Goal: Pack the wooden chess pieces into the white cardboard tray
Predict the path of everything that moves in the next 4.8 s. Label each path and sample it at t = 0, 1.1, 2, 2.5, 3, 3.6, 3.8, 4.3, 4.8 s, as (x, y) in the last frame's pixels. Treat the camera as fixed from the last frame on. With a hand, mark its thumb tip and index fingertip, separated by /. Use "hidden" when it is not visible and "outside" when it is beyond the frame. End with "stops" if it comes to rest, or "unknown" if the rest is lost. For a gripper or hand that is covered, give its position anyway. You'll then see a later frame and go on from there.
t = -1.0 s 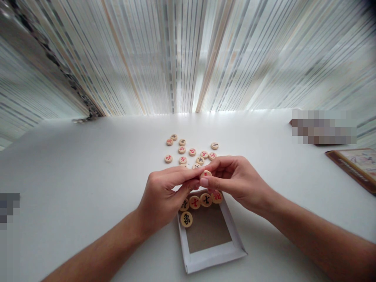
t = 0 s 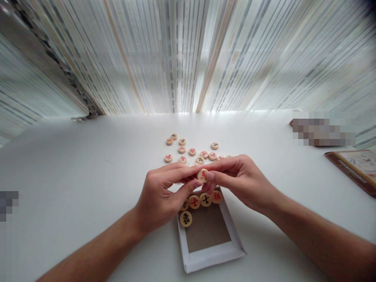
left hand: (201, 183)/(211, 169) (199, 177)/(201, 166) (203, 184)/(204, 163) (206, 190)/(211, 177) (208, 191)/(209, 172) (204, 189)/(209, 175) (206, 189)/(210, 173) (196, 178)/(201, 178) (185, 172)/(192, 169)
right hand: (202, 182)/(195, 169) (200, 178)/(198, 166) (198, 182)/(198, 178) (198, 188)/(206, 189) (201, 179)/(203, 184) (198, 204)/(208, 185) (198, 197)/(204, 185) (198, 185)/(194, 176) (204, 188)/(201, 182)

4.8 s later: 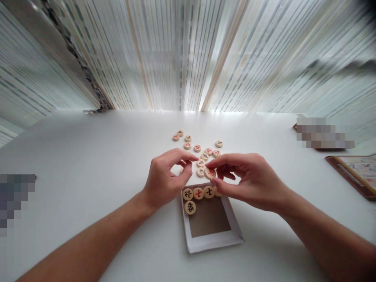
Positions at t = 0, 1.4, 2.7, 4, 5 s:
round wooden chess piece with red character: (210, 172) (202, 206) stops
round wooden chess piece with red character: (176, 137) (176, 137) (176, 137) (171, 142) (196, 158)
left hand: (191, 163)/(199, 161) (189, 160)/(197, 158) (160, 136)/(163, 135) (171, 146)/(173, 144) (199, 166)/(200, 146)
right hand: (209, 178)/(206, 173) (208, 210)/(201, 212) (224, 138)/(224, 147) (210, 141)/(210, 149) (198, 157)/(201, 163)

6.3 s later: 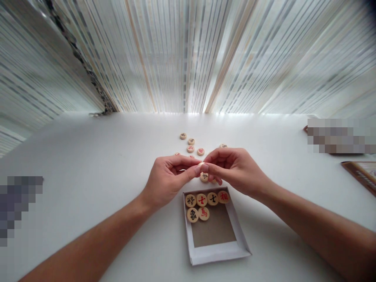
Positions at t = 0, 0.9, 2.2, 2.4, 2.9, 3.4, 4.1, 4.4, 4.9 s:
left hand: (210, 173)/(206, 163) (208, 168)/(206, 155) (212, 179)/(213, 164) (210, 175)/(210, 159) (210, 175)/(211, 159) (209, 180)/(218, 163) (208, 176)/(209, 159) (206, 170)/(202, 157) (205, 168)/(200, 159)
right hand: (197, 172)/(202, 169) (202, 163)/(202, 163) (200, 171)/(209, 176) (203, 164)/(209, 173) (201, 176)/(202, 170) (200, 179)/(208, 175) (202, 170)/(200, 171) (200, 175)/(196, 163) (201, 170)/(199, 158)

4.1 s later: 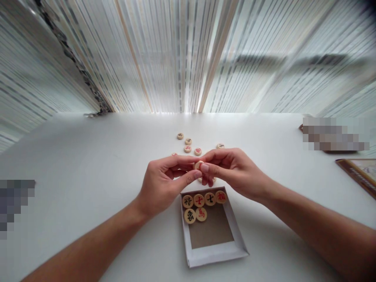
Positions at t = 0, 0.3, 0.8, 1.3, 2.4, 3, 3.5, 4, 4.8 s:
left hand: (205, 177)/(205, 161) (203, 171)/(199, 158) (201, 170)/(197, 160) (201, 167)/(197, 157) (200, 162)/(203, 157) (205, 174)/(204, 155) (205, 178)/(215, 162) (207, 174)/(209, 161) (207, 176)/(211, 163)
right hand: (198, 172)/(196, 173) (196, 177)/(193, 165) (198, 171)/(195, 159) (199, 168)/(192, 155) (200, 171)/(195, 160) (200, 164)/(202, 172) (195, 173)/(205, 178) (200, 162)/(204, 174) (196, 172)/(205, 178)

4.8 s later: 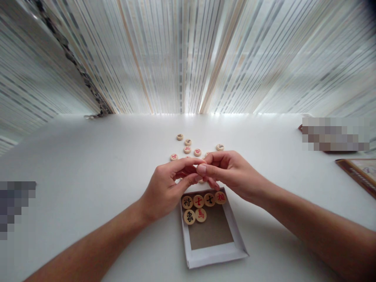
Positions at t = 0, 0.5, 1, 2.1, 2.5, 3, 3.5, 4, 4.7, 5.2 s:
round wooden chess piece with red character: (200, 168) (201, 169) (201, 166) (202, 174) (212, 183) (207, 219) (202, 217) stops
left hand: (206, 177)/(211, 163) (205, 177)/(209, 163) (204, 176)/(205, 160) (196, 178)/(201, 182) (188, 167)/(194, 164) (189, 166)/(195, 164) (190, 167)/(196, 166) (189, 167)/(197, 167) (183, 159)/(188, 157) (169, 148)/(172, 147)
right hand: (195, 173)/(204, 178) (198, 168)/(205, 178) (199, 169)/(202, 174) (199, 183)/(197, 180) (214, 191)/(211, 186) (211, 221)/(205, 222) (207, 222)/(203, 223) (205, 219)/(204, 224) (231, 167)/(235, 175) (241, 152)/(240, 158)

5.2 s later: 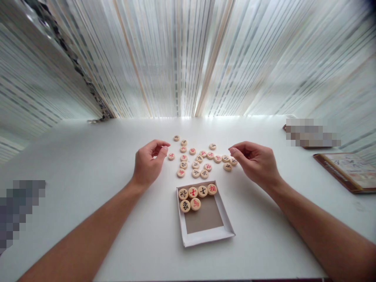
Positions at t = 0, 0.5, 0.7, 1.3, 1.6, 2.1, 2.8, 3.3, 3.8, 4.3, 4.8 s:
round wooden chess piece with black character: (212, 146) (212, 146) (212, 146) (212, 146) (212, 146) (212, 146) (212, 146) (212, 146) (224, 148) (228, 151) (227, 150)
left hand: (166, 146)/(169, 146) (172, 150)/(173, 150) (173, 151)/(173, 150) (174, 153)/(175, 151) (174, 153)/(175, 151) (172, 153)/(173, 149) (170, 154)/(173, 151) (172, 153)/(174, 151) (172, 153)/(176, 151) (172, 154)/(176, 151) (169, 145)/(171, 141)
right hand: (229, 148)/(229, 154) (227, 150)/(228, 156) (227, 151)/(227, 157) (225, 154)/(225, 160) (224, 154)/(224, 160) (224, 156)/(223, 161) (236, 142)/(231, 146) (225, 151)/(216, 143) (226, 148)/(220, 150) (232, 146)/(229, 147) (235, 149)/(227, 146)

